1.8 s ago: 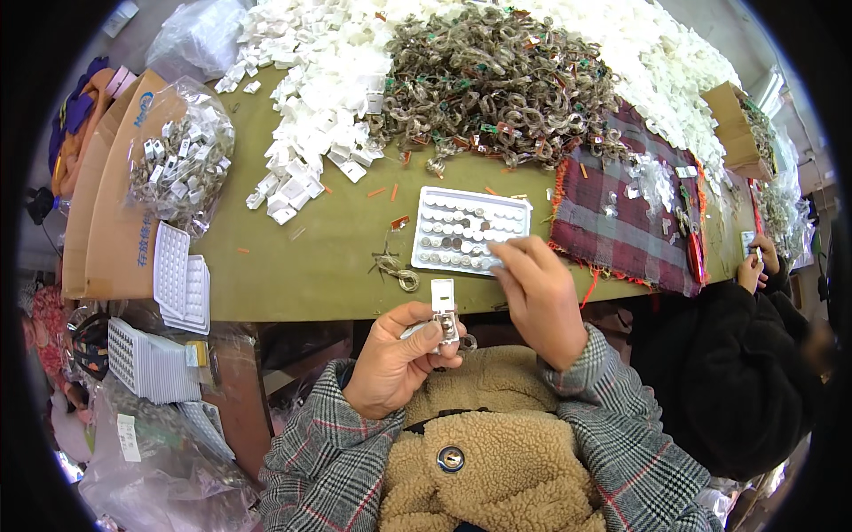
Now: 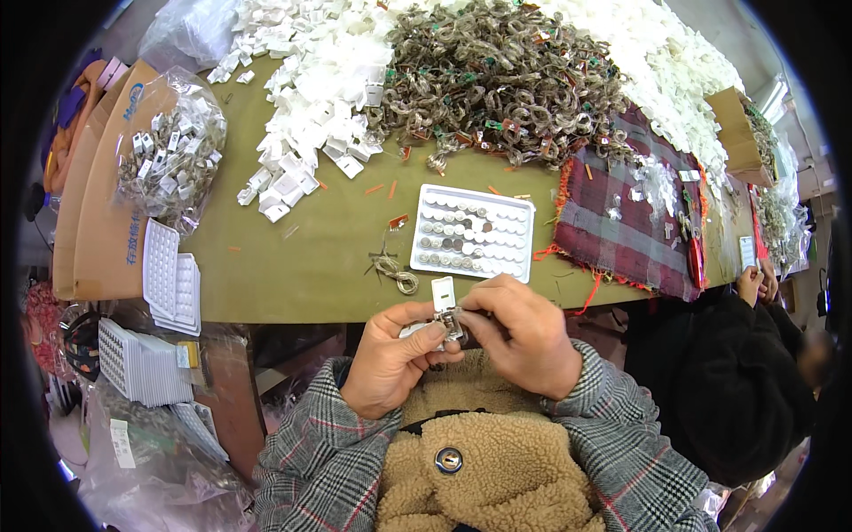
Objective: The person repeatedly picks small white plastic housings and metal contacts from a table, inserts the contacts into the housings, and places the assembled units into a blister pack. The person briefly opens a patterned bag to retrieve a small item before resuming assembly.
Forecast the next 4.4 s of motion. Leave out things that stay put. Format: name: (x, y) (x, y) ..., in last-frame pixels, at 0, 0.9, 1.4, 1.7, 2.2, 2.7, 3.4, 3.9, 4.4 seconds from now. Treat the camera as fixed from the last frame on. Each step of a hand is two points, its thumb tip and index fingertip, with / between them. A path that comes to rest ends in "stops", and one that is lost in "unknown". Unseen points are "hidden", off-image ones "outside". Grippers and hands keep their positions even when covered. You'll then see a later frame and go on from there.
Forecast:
white plastic battery housing with wire: (446, 309) (430, 302) (447, 333) (442, 331) (493, 322) (477, 323) (474, 327) (484, 322) (487, 319)
left hand: (428, 322)/(446, 306) (430, 326)/(439, 310) (430, 333)/(452, 329) (420, 320)/(450, 322) (478, 314)/(492, 318) (472, 333)/(481, 318) (453, 314)/(475, 314) (471, 312)/(488, 304) (476, 311)/(494, 302)
right hand: (470, 318)/(476, 303) (450, 348)/(446, 310) (449, 340)/(446, 315) (452, 355)/(450, 327) (493, 337)/(512, 319) (490, 349)/(497, 324) (491, 353)/(502, 331) (652, 244)/(652, 233) (633, 241)/(633, 234)

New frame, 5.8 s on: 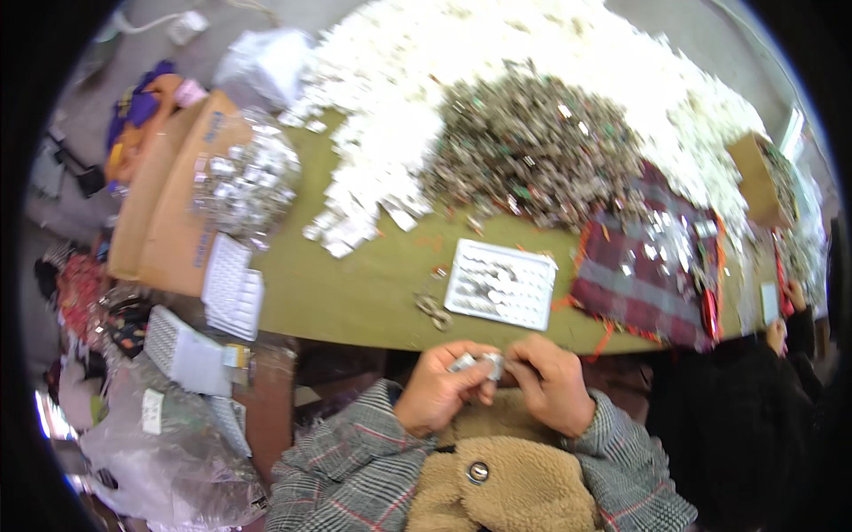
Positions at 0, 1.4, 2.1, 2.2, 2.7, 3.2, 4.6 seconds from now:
clear packet with yellow item: (237, 356) (245, 353) (255, 362) (258, 361) (260, 358) (262, 357) (588, 325)
navy floral zip bag: (125, 323) (125, 323) (125, 323) (125, 323) (125, 323) (125, 323) (119, 304)
left hand: (487, 363)/(497, 356) (252, 362)/(235, 346) (265, 367)/(242, 352) (266, 366)/(245, 351) (270, 364)/(250, 350) (273, 365)/(252, 348) (126, 309)/(122, 322)
right hand: (512, 367)/(512, 360) (562, 314)/(557, 307) (567, 311)/(561, 304) (567, 309)/(562, 302) (563, 303)/(560, 300) (560, 302)/(556, 298) (607, 328)/(571, 301)

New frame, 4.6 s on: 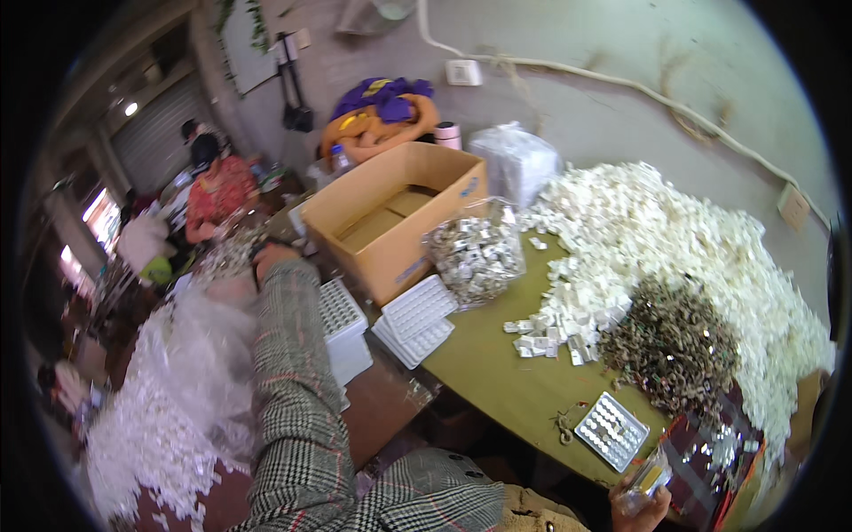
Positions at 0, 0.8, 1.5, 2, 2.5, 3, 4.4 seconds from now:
clear packet with yellow item: (647, 481) (614, 476) (611, 497) (650, 419) (652, 353) (658, 348) hidden
navy floral zip bag: (280, 239) (281, 134) (576, 382) (574, 383) (570, 376) (574, 375) (568, 388)
left hand: (280, 247)/(267, 251) (255, 108)/(235, 106) (539, 388)/(541, 359) (544, 394)/(537, 386) (544, 405)/(541, 394) (547, 409)/(545, 396) (564, 378)/(559, 392)
right hand: (658, 487)/(644, 462) (628, 486)/(627, 442) (632, 459)/(618, 462) (642, 371)/(634, 379) (620, 321)/(614, 325) (616, 319)/(605, 321) (575, 419)/(579, 407)

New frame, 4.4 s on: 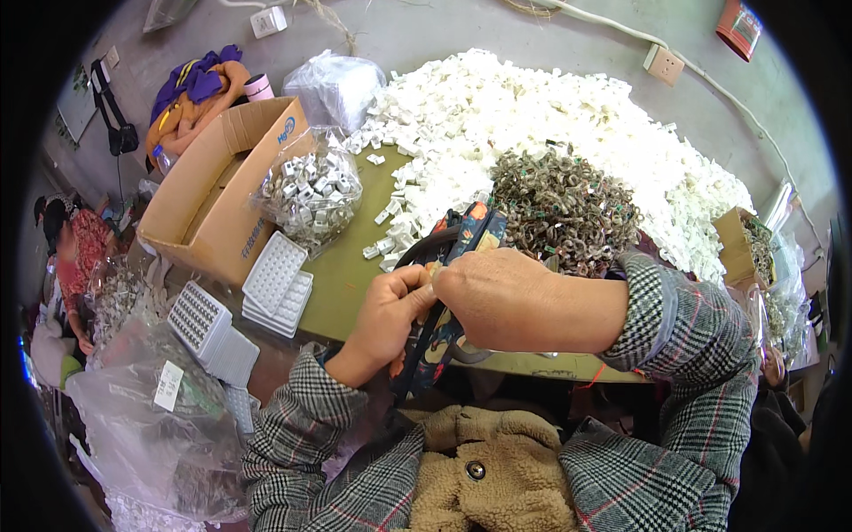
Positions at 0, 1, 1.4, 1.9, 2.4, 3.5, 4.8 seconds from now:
clear packet with yellow item: hidden (519, 305) (449, 296) (453, 285) (453, 285) hidden hidden
navy floral zip bag: (450, 293) (462, 298) (456, 297) (458, 295) (454, 294) (449, 288) (90, 176)
left hand: (440, 283)/(442, 300) (424, 282)/(415, 288) (417, 280)/(408, 288) (413, 285)/(409, 287) (405, 389)/(377, 376) (411, 372)/(392, 374) (63, 179)/(59, 190)
right hand: (472, 323)/(471, 308) (484, 253)/(481, 284) (469, 243)/(457, 268) (518, 198)/(508, 195) (469, 343)/(460, 330) (489, 225)/(503, 228) (560, 341)/(566, 339)

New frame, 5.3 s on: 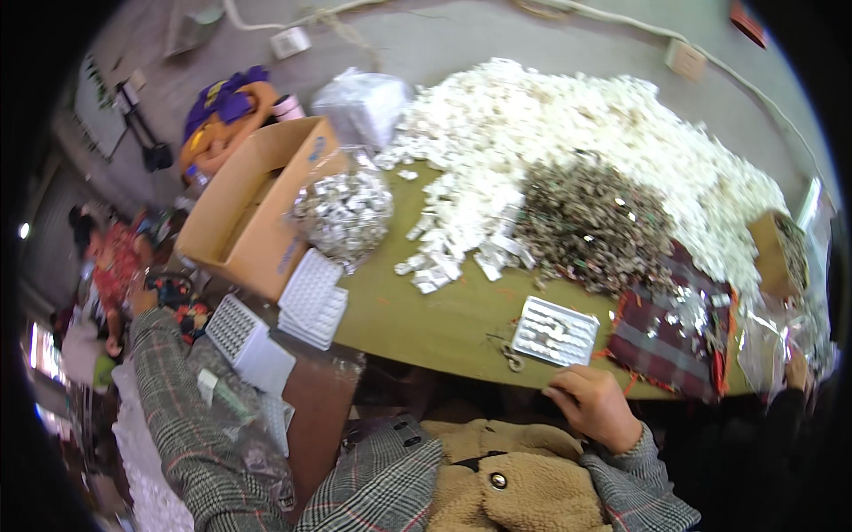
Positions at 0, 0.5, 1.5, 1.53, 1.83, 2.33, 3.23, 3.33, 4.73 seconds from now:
white hinged plastic housing: hidden hidden hidden hidden (469, 293) (535, 381) (508, 326) (508, 326) (512, 393)
coiled wire with small circuit board: (513, 356) (513, 356) (513, 356) (513, 356) (513, 356) (513, 356) (513, 356) (518, 360) (542, 404)
left hand: (147, 280)/(145, 271) (360, 194)/(353, 198) (464, 274)/(461, 270) (466, 281)/(462, 275) (461, 299)/(460, 294) (528, 385)/(528, 357) (509, 329)/(503, 322) (509, 330)/(504, 324) (526, 398)/(529, 385)
right hand: (550, 395)/(557, 388) (551, 412)/(558, 405) (559, 406)/(564, 399) (559, 402)/(565, 396) (543, 397)/(547, 389) (546, 377)/(535, 370) (523, 405)/(518, 399) (523, 404)/(518, 397) (535, 402)/(528, 402)

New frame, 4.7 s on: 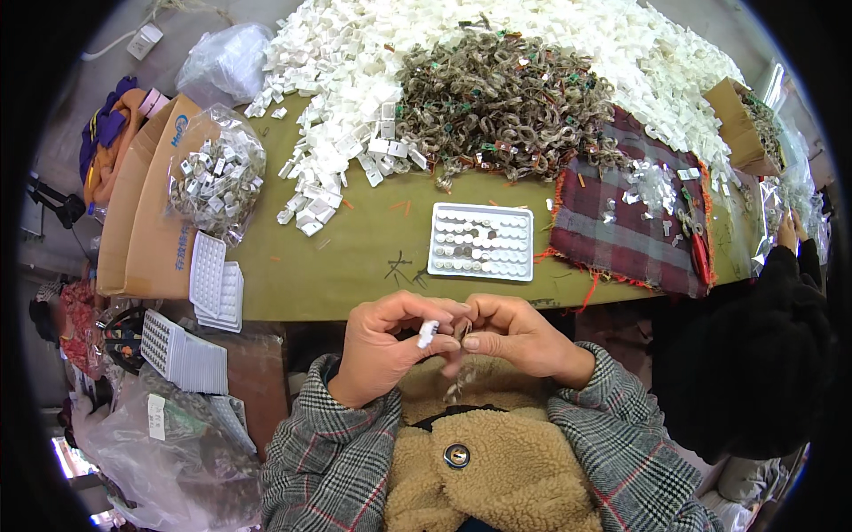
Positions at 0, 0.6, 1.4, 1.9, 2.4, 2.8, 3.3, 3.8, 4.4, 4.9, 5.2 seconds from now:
white hinged plastic housing: (427, 334) (433, 350) (439, 313) (439, 313) (426, 318) (431, 329) (436, 307) (444, 305) (457, 326) (406, 287) (424, 297)
coiled wire with small circuit board: (461, 348) (489, 354) (453, 333) (451, 326) (441, 316) (448, 327) (448, 327) (462, 335) (477, 344) (423, 303) (430, 306)
left hand: (449, 337)/(447, 320) (448, 351)/(447, 341) (447, 334)/(452, 310) (440, 325)/(448, 304) (443, 327)/(438, 305) (449, 335)/(442, 318) (429, 317)/(451, 297) (442, 321)/(452, 303) (453, 339)/(469, 324) (409, 297)/(417, 283) (422, 306)/(435, 293)
right hand: (463, 339)/(456, 340) (466, 348)/(467, 348) (458, 330)/(452, 323) (459, 330)/(454, 321) (464, 328)/(452, 311) (468, 335)/(474, 323) (473, 328)/(473, 319) (464, 326)/(463, 320) (604, 529)/(584, 524) (517, 267)/(518, 239) (497, 251)/(482, 228)

